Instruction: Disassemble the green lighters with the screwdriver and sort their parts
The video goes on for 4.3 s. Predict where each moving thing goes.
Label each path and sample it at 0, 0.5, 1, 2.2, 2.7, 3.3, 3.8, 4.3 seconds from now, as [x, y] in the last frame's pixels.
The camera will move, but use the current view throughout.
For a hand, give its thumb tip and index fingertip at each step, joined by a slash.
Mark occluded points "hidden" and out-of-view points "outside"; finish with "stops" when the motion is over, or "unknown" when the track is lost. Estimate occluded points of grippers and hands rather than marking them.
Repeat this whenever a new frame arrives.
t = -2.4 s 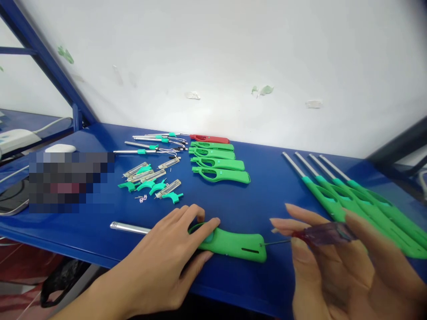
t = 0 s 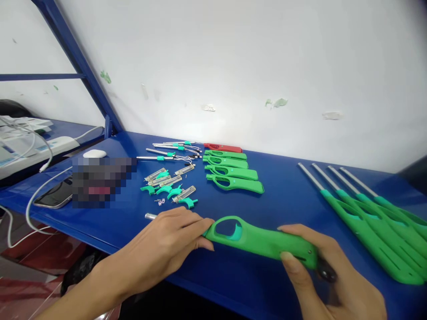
screwdriver with dark translucent handle: hidden hidden [319, 265] [278, 284] [260, 279] [265, 284] [285, 287] [321, 279]
green lighter body: [257, 240] [259, 257] [252, 233] [253, 243] [250, 242] [250, 245] [252, 247] [254, 250]
green lighter casing half: hidden hidden hidden hidden hidden [249, 237] [255, 239] [262, 243]
left hand: [211, 240]/[217, 231] [206, 258]/[195, 281] [201, 231]/[204, 230] [213, 233]/[218, 231] [212, 234]/[217, 233] [213, 234]/[217, 234] [213, 235]/[217, 233] [212, 232]/[216, 229]

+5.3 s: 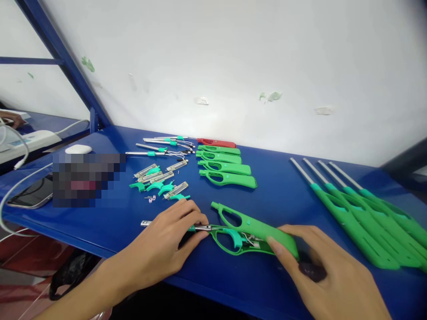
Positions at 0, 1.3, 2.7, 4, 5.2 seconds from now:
screwdriver with dark translucent handle: [312, 269] [315, 264] [328, 263] [306, 271] [308, 270]
green lighter casing half: [258, 228] [271, 216] [290, 211] [260, 214] [258, 218]
right hand: [272, 242]/[280, 233] [275, 237]/[281, 216] [285, 232]/[300, 230] [277, 242]/[274, 215] [280, 242]/[271, 215]

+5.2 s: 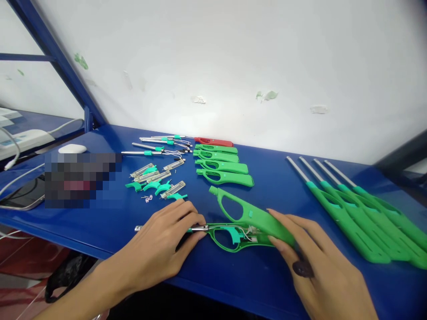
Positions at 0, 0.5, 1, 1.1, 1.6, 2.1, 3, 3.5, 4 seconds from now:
screwdriver with dark translucent handle: [304, 266] [307, 259] [312, 262] [313, 264] [311, 268] [297, 267] [334, 258] [322, 285] [303, 271]
green lighter body: [247, 240] [247, 240] [248, 242] [248, 242] [247, 244] [245, 246] [249, 243] [250, 240] [243, 223]
green lighter casing half: [255, 216] [265, 212] [270, 212] [269, 213] [261, 222] [256, 229] [282, 215] stops
teal lighter trigger: [233, 234] [233, 234] [233, 234] [233, 234] [234, 238] [233, 240] [233, 234] [229, 230] [228, 223]
clear lighter fuel tank: [261, 233] [261, 233] [261, 233] [261, 233] [259, 239] [253, 241] [267, 238] [264, 236] hidden
left hand: [202, 228]/[206, 228] [203, 231]/[207, 230] [202, 229]/[208, 229] [202, 229]/[207, 229] [200, 226]/[206, 228] [204, 235]/[213, 218] [217, 240]/[221, 228] [214, 231]/[220, 226] [211, 224]/[222, 214]
right hand: [276, 239]/[268, 213] [275, 234]/[276, 210] [278, 234]/[284, 220] [278, 235]/[282, 219] [274, 240]/[272, 224] [263, 249]/[263, 229] [301, 230]/[303, 215] [279, 263]/[285, 252] [283, 258]/[268, 248]

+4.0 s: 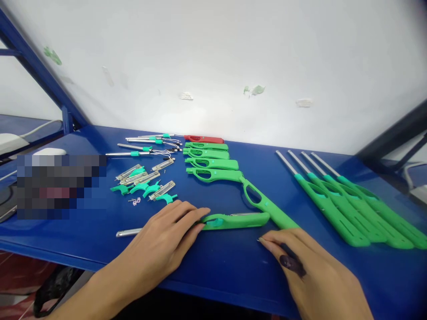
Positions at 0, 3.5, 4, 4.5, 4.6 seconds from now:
screwdriver with dark translucent handle: [292, 262] hidden hidden [274, 288] [274, 287]
green lighter body: [234, 220] [231, 230] [233, 237] [234, 250] [234, 250]
teal lighter trigger: [216, 222] [216, 225] [217, 233] [214, 241] [215, 241]
metal lighter nozzle tube: hidden [118, 234] [136, 229] stops
left hand: [201, 223]/[213, 213] [189, 223]/[198, 226] [199, 232]/[214, 228] [204, 228]/[208, 234] [200, 228]/[207, 234]

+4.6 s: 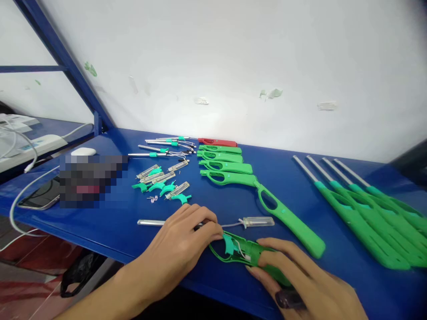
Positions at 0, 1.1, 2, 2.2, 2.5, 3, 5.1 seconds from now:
screwdriver with dark translucent handle: [291, 299] [292, 296] [274, 248] [277, 251] [282, 249] [337, 249] hidden
teal lighter trigger: [228, 244] [163, 182] hidden hidden hidden hidden hidden
clear lighter fuel tank: [258, 222] [258, 222] [254, 229] [255, 229] [257, 226] [299, 214] [247, 257]
left hand: [214, 229]/[220, 235] [168, 174]/[170, 177] [230, 222]/[233, 227] [231, 223]/[233, 229] [230, 224]/[234, 231] [226, 223]/[232, 228] [250, 266]/[255, 260]
right hand: [262, 269]/[253, 262] [265, 266]/[251, 250] [277, 238]/[250, 223] [280, 236]/[253, 223] [282, 233]/[255, 221] [298, 221]/[288, 207] unknown

